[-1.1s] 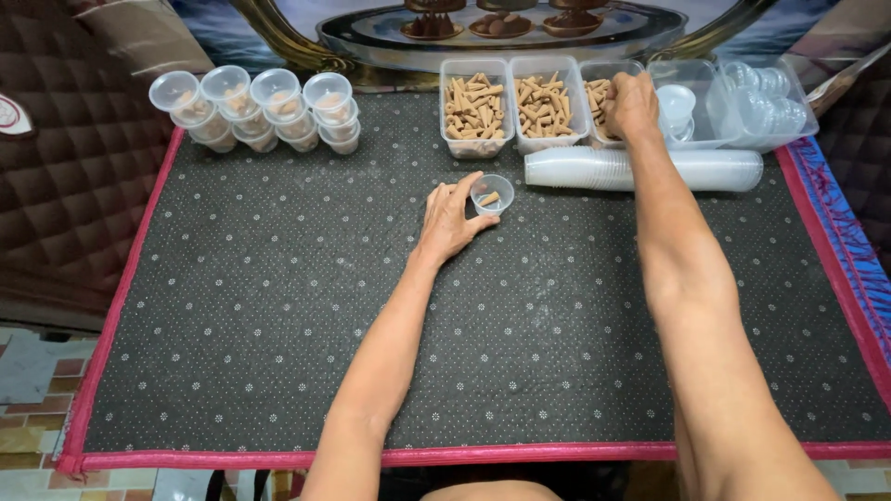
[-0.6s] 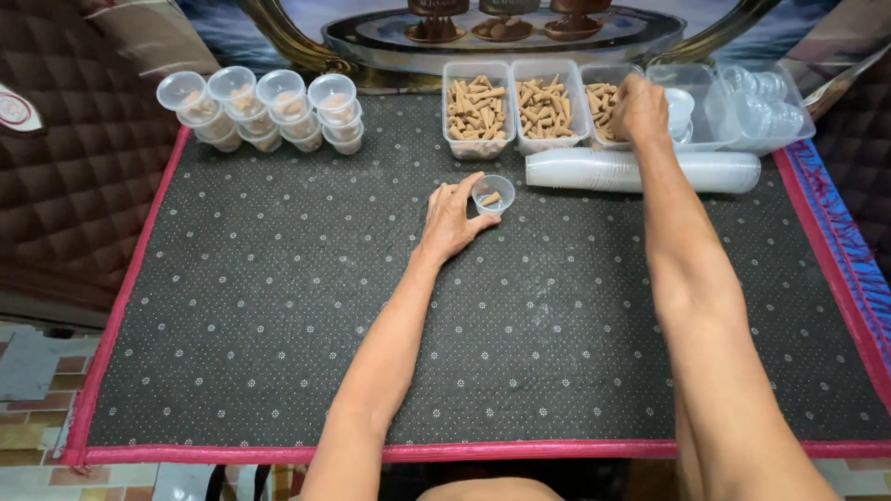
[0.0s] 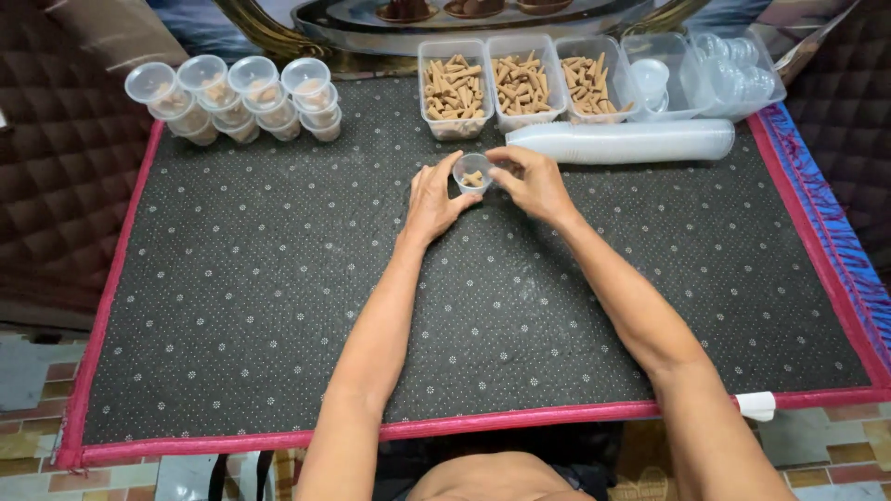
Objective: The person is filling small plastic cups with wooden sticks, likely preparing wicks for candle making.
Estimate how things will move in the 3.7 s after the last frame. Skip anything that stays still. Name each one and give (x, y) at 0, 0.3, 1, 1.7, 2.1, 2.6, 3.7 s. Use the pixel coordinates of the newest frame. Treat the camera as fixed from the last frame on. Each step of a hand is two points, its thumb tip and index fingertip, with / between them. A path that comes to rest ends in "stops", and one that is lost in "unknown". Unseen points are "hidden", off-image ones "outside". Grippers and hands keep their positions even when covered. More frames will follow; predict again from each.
right hand: (491, 170)/(485, 154) (494, 192)/(498, 152) (488, 191)/(491, 158) (489, 191)/(492, 158) (525, 152)/(515, 132) (525, 109)/(529, 87) (486, 168)/(485, 149)

